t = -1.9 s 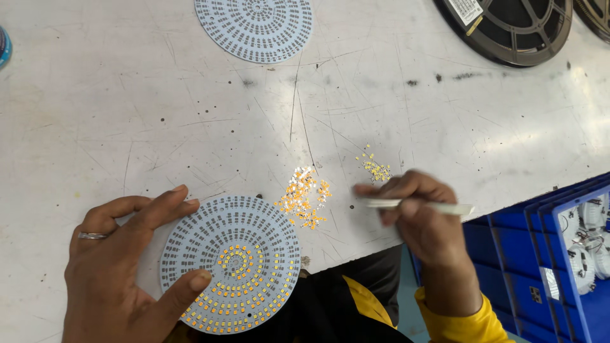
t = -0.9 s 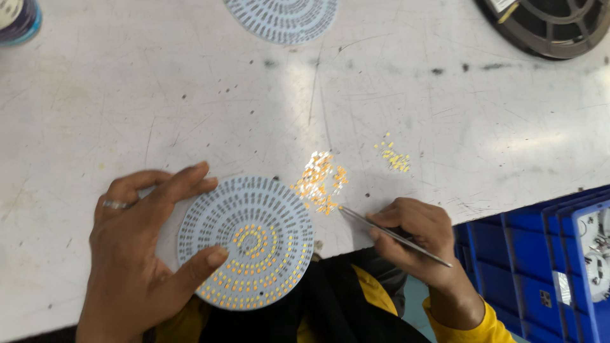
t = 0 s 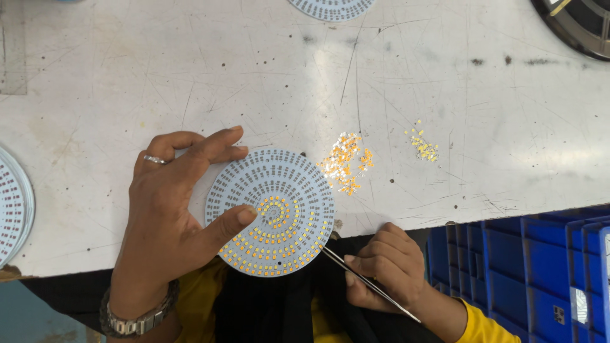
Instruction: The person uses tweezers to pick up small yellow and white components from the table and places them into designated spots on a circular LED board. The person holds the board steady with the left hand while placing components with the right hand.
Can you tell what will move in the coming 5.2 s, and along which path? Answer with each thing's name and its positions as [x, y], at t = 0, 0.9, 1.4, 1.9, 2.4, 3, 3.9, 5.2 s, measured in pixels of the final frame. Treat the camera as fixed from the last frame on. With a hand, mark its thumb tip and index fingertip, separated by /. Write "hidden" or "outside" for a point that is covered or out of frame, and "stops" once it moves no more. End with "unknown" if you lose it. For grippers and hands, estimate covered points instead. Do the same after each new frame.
metal tweezers: [372, 285] [401, 234] [380, 275] [404, 233] [394, 243] [393, 238] [393, 233] [353, 290]
left hand: [263, 210]/[234, 133] [254, 215]/[225, 137] [260, 210]/[231, 132] [255, 211]/[227, 134] [251, 217]/[223, 139] [250, 214]/[222, 137] [252, 212]/[224, 138] [262, 204]/[233, 128]
right hand: [347, 268]/[354, 262] [378, 223]/[386, 214] [354, 260]/[361, 254] [379, 220]/[387, 215] [366, 234]/[375, 225] [366, 230]/[376, 219] [369, 224]/[376, 214] [330, 270]/[336, 263]

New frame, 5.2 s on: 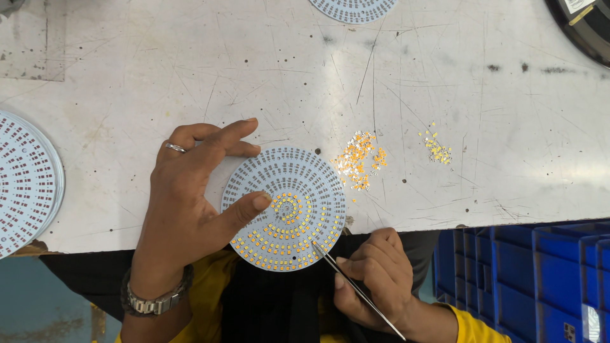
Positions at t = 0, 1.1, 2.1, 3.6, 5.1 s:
metal tweezers: [360, 293] [391, 248] [402, 256] [402, 236] [360, 254]
left hand: [276, 201]/[251, 127] [266, 203]/[242, 130] [270, 200]/[243, 127] [260, 207]/[234, 135] [271, 201]/[247, 127]
right hand: [338, 272]/[345, 265] [369, 232]/[379, 228] [373, 237]/[384, 236] [374, 230]/[382, 219] [336, 246]/[340, 236]

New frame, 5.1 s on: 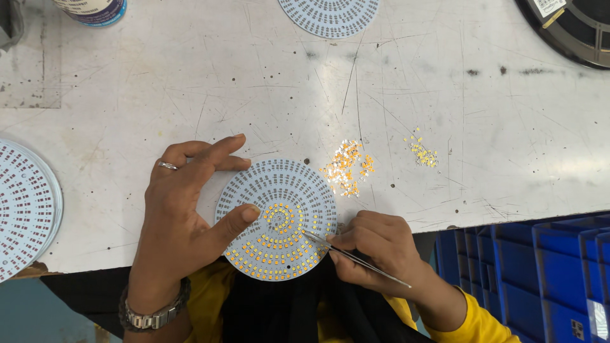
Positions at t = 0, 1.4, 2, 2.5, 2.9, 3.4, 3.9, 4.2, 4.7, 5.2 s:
metal tweezers: [357, 259] [383, 221] [377, 214] [375, 272] [365, 272] [380, 219] [379, 217] [381, 216] [380, 215] [389, 275]
right hand: [333, 253]/[336, 243] [358, 218]/[363, 206] [358, 212]/[359, 198] [346, 260]/[356, 251] [338, 259]/[348, 254] [359, 212]/[363, 201] [357, 209]/[363, 198] [359, 207]/[364, 197] [360, 207]/[363, 197] [360, 262]/[369, 254]

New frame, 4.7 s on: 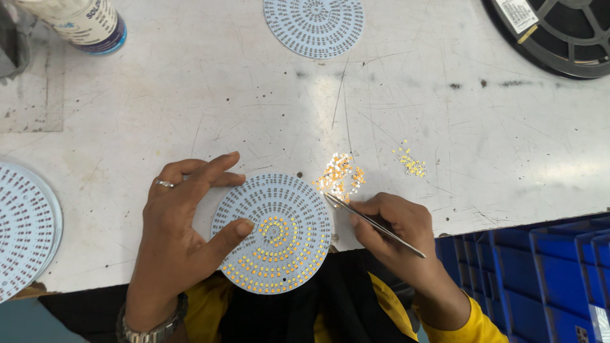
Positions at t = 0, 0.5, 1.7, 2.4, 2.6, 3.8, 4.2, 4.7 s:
metal tweezers: [376, 225] [386, 285] [404, 260] [373, 221] [388, 237] [397, 216] [398, 216] [403, 221]
round LED board partly filled with yellow chips: [272, 233] [272, 230] [276, 225] [262, 194] [260, 199] [255, 228] [254, 227] [261, 219]
left hand: [260, 222]/[234, 158] [261, 219]/[233, 152] [256, 201]/[228, 143] [207, 169]/[189, 130] [218, 169]/[189, 136] [211, 210]/[187, 169] [210, 209]/[187, 169] [227, 203]/[196, 157]
right hand: [355, 218]/[358, 208] [357, 273]/[365, 265] [398, 261]/[386, 262] [365, 223]/[355, 223] [375, 238]/[369, 233] [376, 206]/[380, 199] [376, 207]/[380, 199] [376, 213]/[376, 206]

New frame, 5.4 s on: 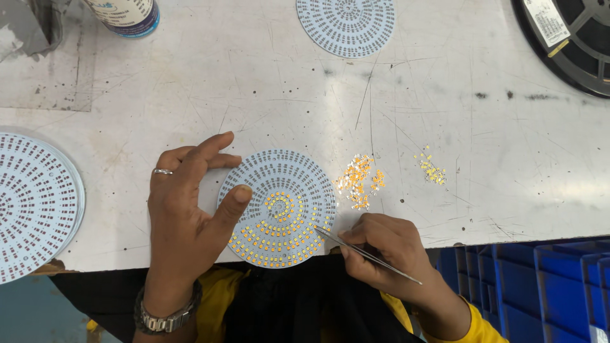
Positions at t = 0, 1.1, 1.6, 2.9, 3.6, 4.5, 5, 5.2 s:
metal tweezers: [369, 255] [371, 238] [356, 242] [387, 213] [374, 242] [377, 206] [381, 206] [389, 235]
right hand: [343, 249]/[349, 240] [347, 234]/[348, 224] [338, 243]/[337, 230] [363, 206]/[366, 196] [349, 244]/[354, 234] [355, 202]/[359, 190] [360, 201]/[361, 192] [356, 229]/[361, 223]

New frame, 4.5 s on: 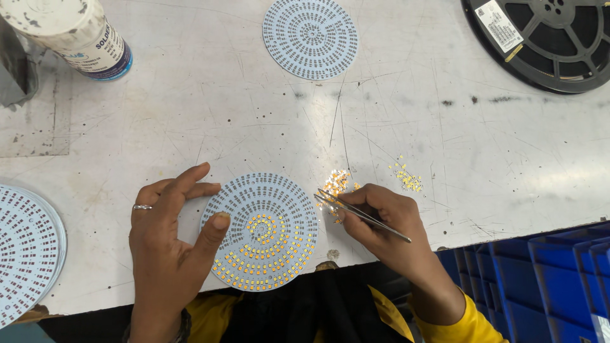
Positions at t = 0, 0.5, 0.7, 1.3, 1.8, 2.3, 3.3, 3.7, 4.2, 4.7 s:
metal tweezers: [364, 215] [367, 215] [377, 243] [375, 254] [371, 232] [367, 228] [376, 246] [387, 244] [391, 245] [378, 250]
right hand: [342, 213]/[345, 202] [347, 212]/[347, 203] [345, 241]/[349, 234] [351, 253]/[356, 246] [348, 229]/[351, 220] [344, 225]/[349, 213] [351, 249]/[353, 242] [361, 240]/[365, 234] [364, 233]/[369, 229] [354, 245]/[360, 236]

